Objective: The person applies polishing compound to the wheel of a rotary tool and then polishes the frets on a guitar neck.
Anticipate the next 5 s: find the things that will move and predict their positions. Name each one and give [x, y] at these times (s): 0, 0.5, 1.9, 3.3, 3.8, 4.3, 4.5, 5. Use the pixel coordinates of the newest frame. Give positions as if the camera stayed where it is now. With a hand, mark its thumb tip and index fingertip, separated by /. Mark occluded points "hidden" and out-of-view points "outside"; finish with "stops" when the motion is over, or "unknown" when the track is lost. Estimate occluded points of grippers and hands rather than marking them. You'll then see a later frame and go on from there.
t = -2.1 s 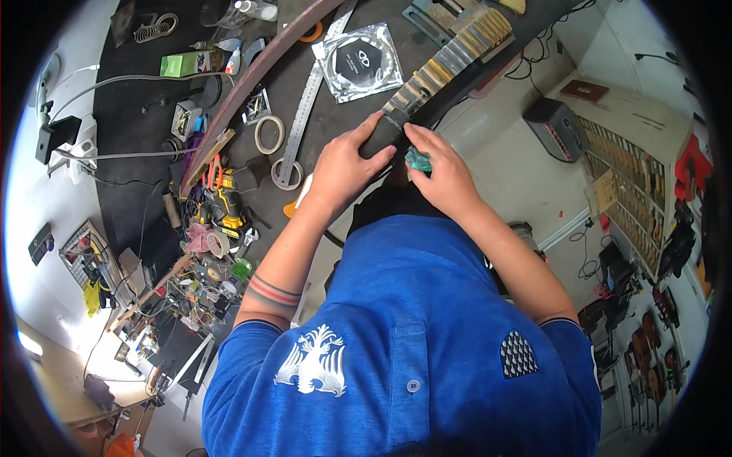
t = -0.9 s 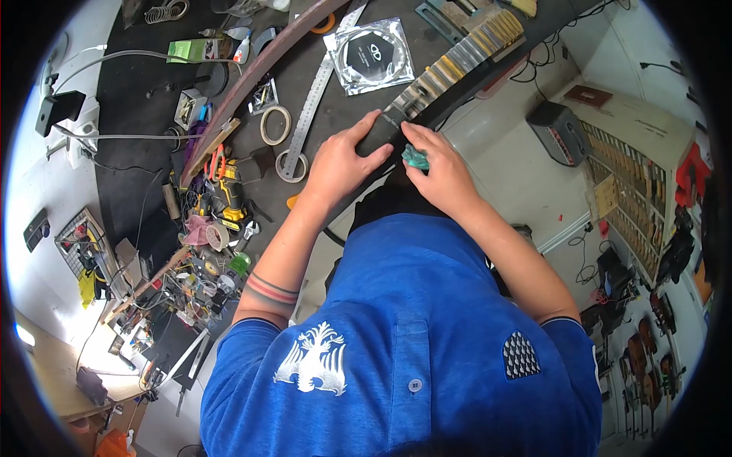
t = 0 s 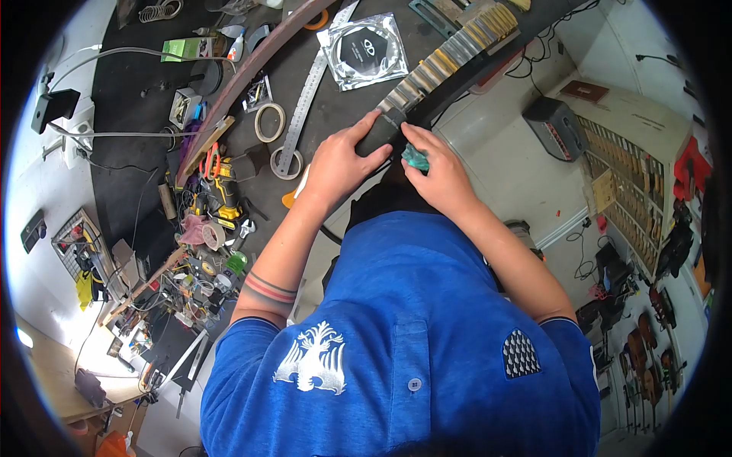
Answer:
black corded rotary tool: [374, 139] [372, 139] [351, 139] [345, 156] [341, 153] [348, 158] [349, 160] [345, 154]
green polishing compound lump: [415, 159] [415, 156] [393, 152] [390, 171] [384, 166] [392, 176] [394, 179] [388, 169]
left hand: [388, 150]/[376, 112] [388, 149]/[374, 111] [369, 147]/[352, 114] [362, 163]/[349, 124] [359, 160]/[345, 125] [362, 167]/[353, 129] [364, 168]/[356, 130] [361, 162]/[349, 126]
right hand: [407, 161]/[404, 124] [406, 162]/[403, 123] [389, 160]/[381, 120] [386, 175]/[375, 137] [381, 172]/[371, 133] [386, 180]/[378, 142] [390, 185]/[382, 145] [385, 175]/[376, 135]

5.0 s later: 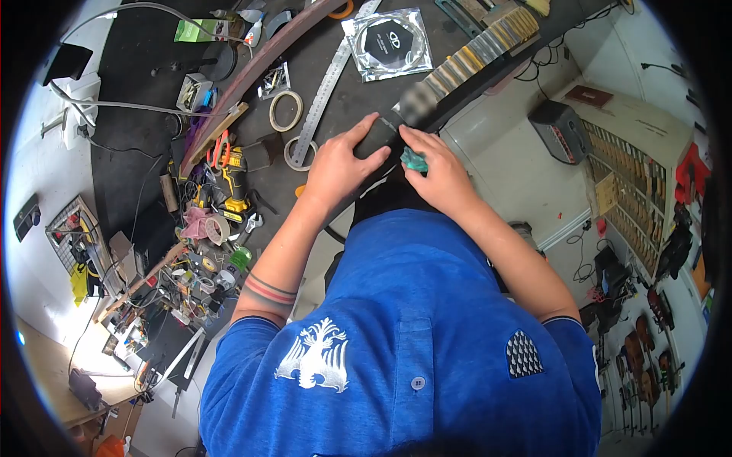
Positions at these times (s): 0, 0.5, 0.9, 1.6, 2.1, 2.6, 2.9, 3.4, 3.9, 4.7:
black corded rotary tool: [371, 144] [361, 161] [359, 160] [362, 164] [359, 159] [371, 163] [356, 166] [361, 169] [361, 172] [350, 162]
green polishing compound lump: [414, 161] [410, 169] [406, 175] [408, 178] [400, 173] [413, 184] [405, 184] [400, 191] [399, 196] [387, 176]
left hand: [388, 152]/[375, 116] [375, 169]/[367, 129] [375, 167]/[365, 130] [378, 169]/[368, 131] [373, 166]/[355, 138] [388, 168]/[376, 134] [375, 167]/[356, 139] [380, 172]/[368, 135] [379, 178]/[372, 139] [371, 163]/[359, 128]

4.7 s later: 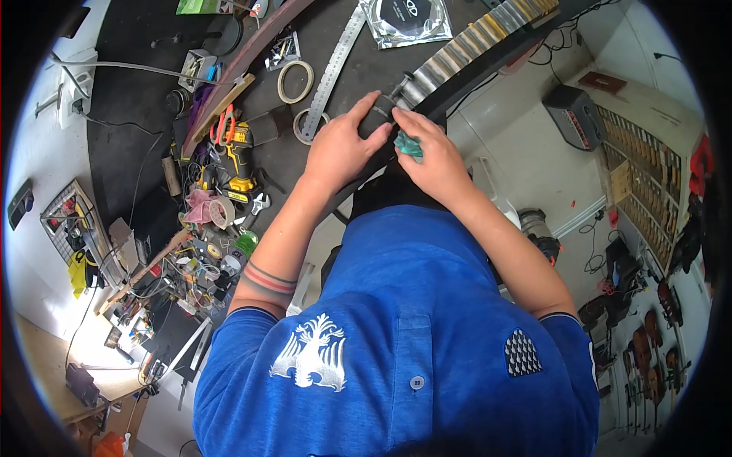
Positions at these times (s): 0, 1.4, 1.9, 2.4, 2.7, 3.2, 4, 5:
black corded rotary tool: [367, 130] [378, 142] [361, 143] [367, 157] [370, 147] [376, 135] [363, 147] [368, 149]
green polishing compound lump: [408, 145] [420, 164] [427, 131] [438, 124] [425, 167] [517, 177] [409, 168] [413, 173]
left hand: [391, 131]/[377, 95] [399, 145]/[388, 108] [386, 143]/[372, 106] [389, 156]/[374, 120] [389, 139]/[373, 108] [391, 119]/[378, 94] [385, 147]/[375, 113] [390, 152]/[382, 117]
right hand: [403, 153]/[396, 113] [413, 169]/[409, 126] [415, 134]/[417, 120] [425, 127]/[430, 115] [419, 171]/[406, 154] [519, 186]/[516, 172] [400, 172]/[391, 134] [403, 175]/[395, 137]

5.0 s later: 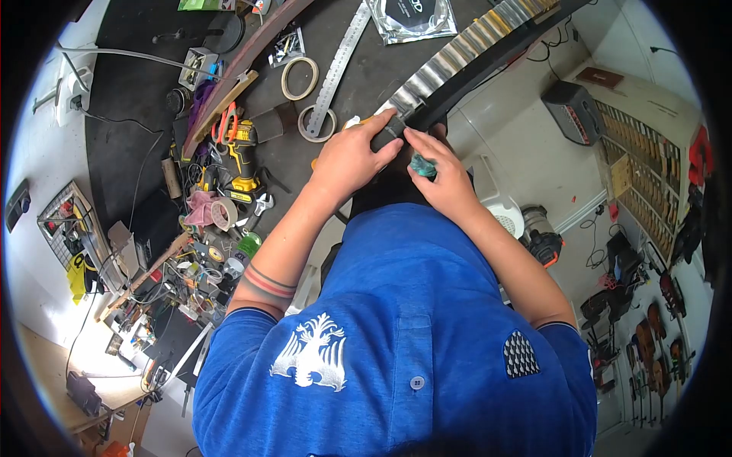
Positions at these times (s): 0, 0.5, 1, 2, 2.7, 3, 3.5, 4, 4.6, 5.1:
black corded rotary tool: [377, 144] [372, 141] [366, 135] [379, 145] [362, 159] [359, 155] [352, 148] [362, 156] [365, 160] [357, 150]
green polishing compound lump: [423, 167] [417, 162] [411, 152] [422, 167] [409, 176] [405, 170] [397, 160] [409, 174] [413, 179] [401, 166]
left hand: [400, 146]/[391, 112] [393, 140]/[383, 106] [390, 130]/[375, 99] [400, 144]/[393, 110] [383, 158]/[372, 123] [380, 151]/[370, 118] [374, 142]/[360, 111] [382, 157]/[376, 119] [385, 159]/[380, 124] [377, 149]/[367, 114]
right hand: [413, 170]/[405, 131] [409, 165]/[398, 125] [404, 156]/[393, 117] [413, 171]/[405, 132] [404, 183]/[388, 143] [399, 176]/[384, 137] [392, 166]/[377, 129] [403, 181]/[389, 142] [408, 185]/[394, 145] [397, 175]/[382, 134]

